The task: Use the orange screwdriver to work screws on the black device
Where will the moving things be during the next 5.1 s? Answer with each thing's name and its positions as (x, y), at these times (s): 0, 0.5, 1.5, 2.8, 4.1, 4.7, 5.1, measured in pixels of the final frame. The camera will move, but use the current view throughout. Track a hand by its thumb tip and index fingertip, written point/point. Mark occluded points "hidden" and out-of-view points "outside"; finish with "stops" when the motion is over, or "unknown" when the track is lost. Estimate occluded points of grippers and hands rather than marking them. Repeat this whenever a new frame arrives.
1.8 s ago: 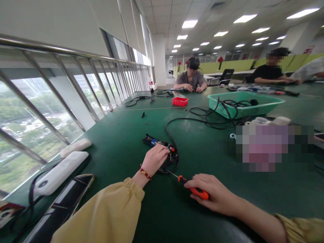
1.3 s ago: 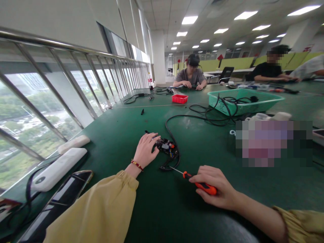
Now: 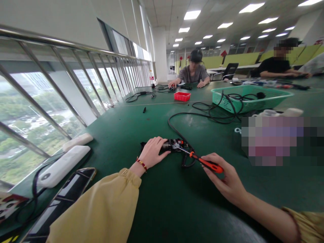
orange and black screwdriver: (202, 161) (203, 162) (206, 167) (204, 169) stops
right hand: (206, 169)/(201, 161) (207, 169)/(203, 162) (213, 173)/(209, 163) (209, 178)/(207, 171) (209, 178)/(207, 168) (207, 179)/(203, 170) (207, 177)/(204, 170)

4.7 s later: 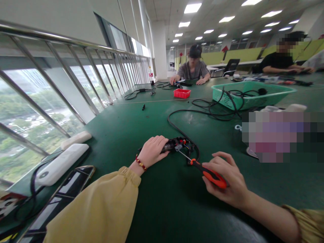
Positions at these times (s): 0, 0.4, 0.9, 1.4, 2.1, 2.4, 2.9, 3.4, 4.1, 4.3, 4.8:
orange and black screwdriver: (202, 169) (202, 167) (202, 171) (202, 168) (209, 162) (208, 162) (207, 159) (207, 162) (207, 165) (206, 162) (206, 166)
right hand: (207, 177)/(202, 168) (206, 175)/(203, 167) (203, 177)/(200, 169) (205, 176)/(201, 167) (210, 166)/(208, 164) (209, 166)/(206, 163) (213, 165)/(215, 151) (210, 167)/(211, 157) (208, 169)/(206, 164) (210, 169)/(211, 160) (207, 171)/(207, 162)

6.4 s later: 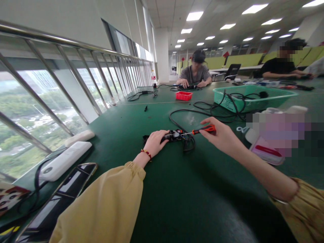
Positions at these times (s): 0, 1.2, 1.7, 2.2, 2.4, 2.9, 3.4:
orange and black screwdriver: (199, 131) (188, 110) (186, 110) (200, 124) (200, 129) stops
black corded device: (165, 137) (171, 128) (170, 128) (171, 138) stops
left hand: (167, 141)/(169, 133) (169, 131)/(170, 124) (169, 133)/(170, 128) (174, 142)/(175, 135) stops
right hand: (200, 131)/(200, 126) (189, 109)/(186, 107) (186, 108)/(185, 106) (203, 126)/(203, 125) (196, 124)/(211, 132) (196, 131)/(207, 133) (203, 126)/(201, 128)

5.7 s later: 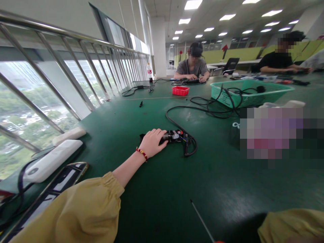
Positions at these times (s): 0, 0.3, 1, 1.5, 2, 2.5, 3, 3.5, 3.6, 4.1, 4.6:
orange and black screwdriver: hidden hidden (181, 132) (191, 127) (201, 142) stops

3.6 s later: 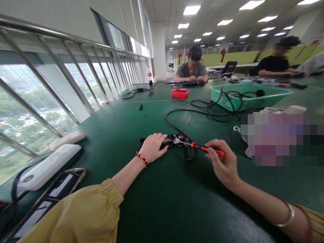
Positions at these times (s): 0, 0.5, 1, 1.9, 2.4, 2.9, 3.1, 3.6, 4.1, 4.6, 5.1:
orange and black screwdriver: (202, 148) (203, 148) (203, 147) (201, 155) (198, 164) (199, 162) (198, 160) (191, 175) (189, 205) (271, 236) (230, 220)
black corded device: (164, 141) (164, 141) (164, 141) (164, 141) (164, 142) (164, 142) (164, 142) (164, 140) (153, 145) (93, 141) (95, 141)
left hand: (167, 146)/(167, 137) (168, 146)/(168, 137) (167, 146)/(167, 137) (167, 146)/(167, 138) (167, 146)/(167, 139) (167, 146)/(167, 139) (167, 146)/(167, 139) (167, 146)/(167, 136) (154, 148)/(154, 141) (99, 140)/(96, 135) (99, 140)/(97, 136)
right hand: (208, 150)/(206, 148) (208, 149)/(207, 148) (208, 148)/(208, 147) (202, 160)/(206, 150) (198, 167)/(201, 159) (199, 165)/(203, 158) (199, 166)/(202, 159) (190, 179)/(187, 177) (188, 227)/(195, 218) (246, 238)/outside unknown

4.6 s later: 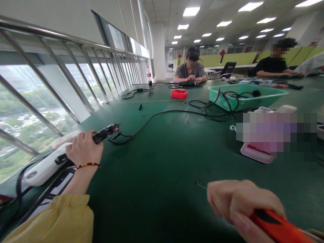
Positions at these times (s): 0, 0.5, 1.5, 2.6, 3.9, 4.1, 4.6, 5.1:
orange and black screwdriver: (248, 213) (219, 206) (194, 200) (193, 206) (195, 198) stops
black corded device: (94, 139) (96, 138) (161, 134) stops
left hand: (100, 138)/(97, 133) (100, 138)/(98, 134) (120, 140)/(127, 134) (150, 150)/(139, 152) (165, 148)/(165, 148) (165, 146)/(167, 146) (171, 132)/(172, 132) (167, 138)/(169, 134)

